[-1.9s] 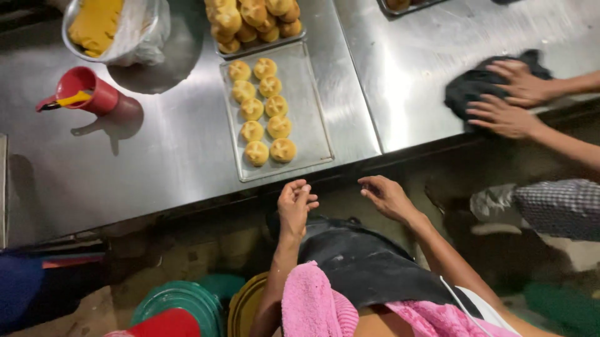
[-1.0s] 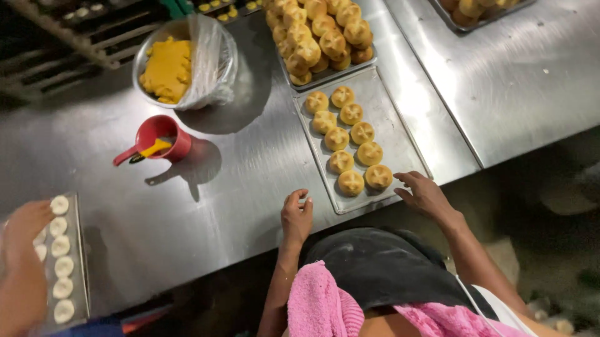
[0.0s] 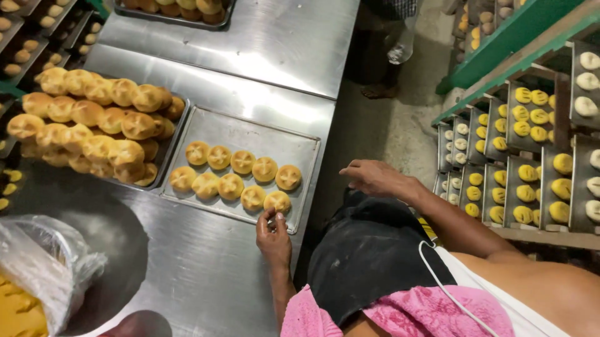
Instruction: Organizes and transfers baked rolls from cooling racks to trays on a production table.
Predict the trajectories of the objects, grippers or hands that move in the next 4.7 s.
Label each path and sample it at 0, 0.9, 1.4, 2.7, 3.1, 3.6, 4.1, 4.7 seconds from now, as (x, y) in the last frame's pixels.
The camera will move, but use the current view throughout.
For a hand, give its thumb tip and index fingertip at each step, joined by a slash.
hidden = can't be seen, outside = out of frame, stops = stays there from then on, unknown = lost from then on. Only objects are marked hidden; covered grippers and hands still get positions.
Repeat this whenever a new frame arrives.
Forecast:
left hand: (279, 213)/(273, 208) (336, 164)/(329, 159) (369, 132)/(361, 126) (274, 244)/(263, 245) (290, 227)/(281, 230) (295, 215)/(285, 218) (312, 223)/(302, 228) (277, 244)/(270, 246)
right hand: (351, 187)/(341, 172) (395, 154)/(385, 142) (424, 132)/(415, 122) (234, 57)/(233, 33) (202, 28)/(203, 31) (230, 73)/(221, 76) (290, 155)/(284, 162) (278, 141)/(269, 131)

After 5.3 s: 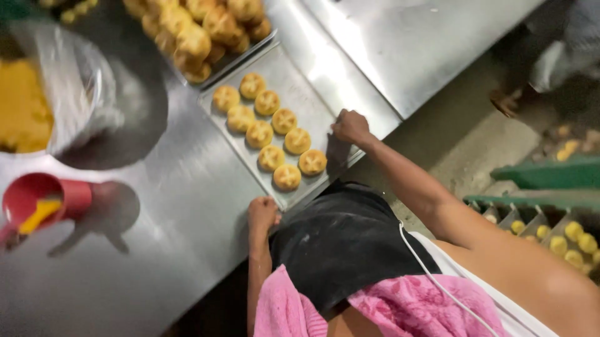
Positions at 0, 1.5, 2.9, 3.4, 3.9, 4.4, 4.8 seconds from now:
left hand: (271, 197)/(275, 207) (322, 163)/(308, 152) (491, 164)/(497, 153) (537, 189)/(544, 184) (571, 255)/(580, 254) outside outside
right hand: (332, 126)/(342, 120) (406, 177)/(406, 168) (462, 249)/(464, 250) (540, 264)/(544, 264) outside outside outside

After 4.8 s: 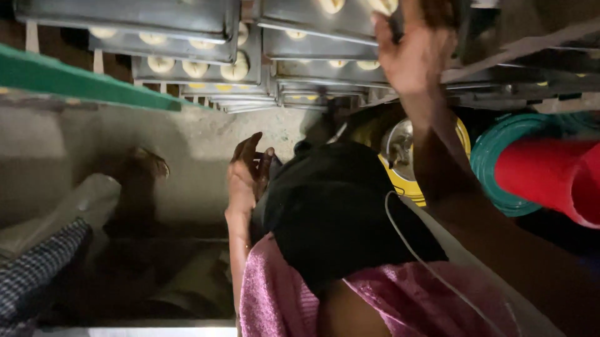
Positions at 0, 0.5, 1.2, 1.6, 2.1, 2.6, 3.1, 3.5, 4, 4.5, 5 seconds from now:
left hand: (270, 150)/(260, 134) (243, 166)/(232, 153) (252, 165)/(238, 152) (264, 160)/(250, 146) (254, 162)/(238, 151) (263, 182)/(248, 171) (263, 197)/(247, 190) (254, 185)/(234, 173) (172, 175)/(157, 164) (128, 163)/(117, 150) (166, 178)/(152, 166)
right hand: (379, 23)/outside (388, 18)/outside (396, 12)/outside (398, 6)/outside (389, 16)/outside (374, 39)/(373, 18) (346, 55)/(349, 38) (323, 66)/(319, 46) (199, 77)/(180, 55) (158, 81)/(137, 60) (165, 96)/(138, 81)

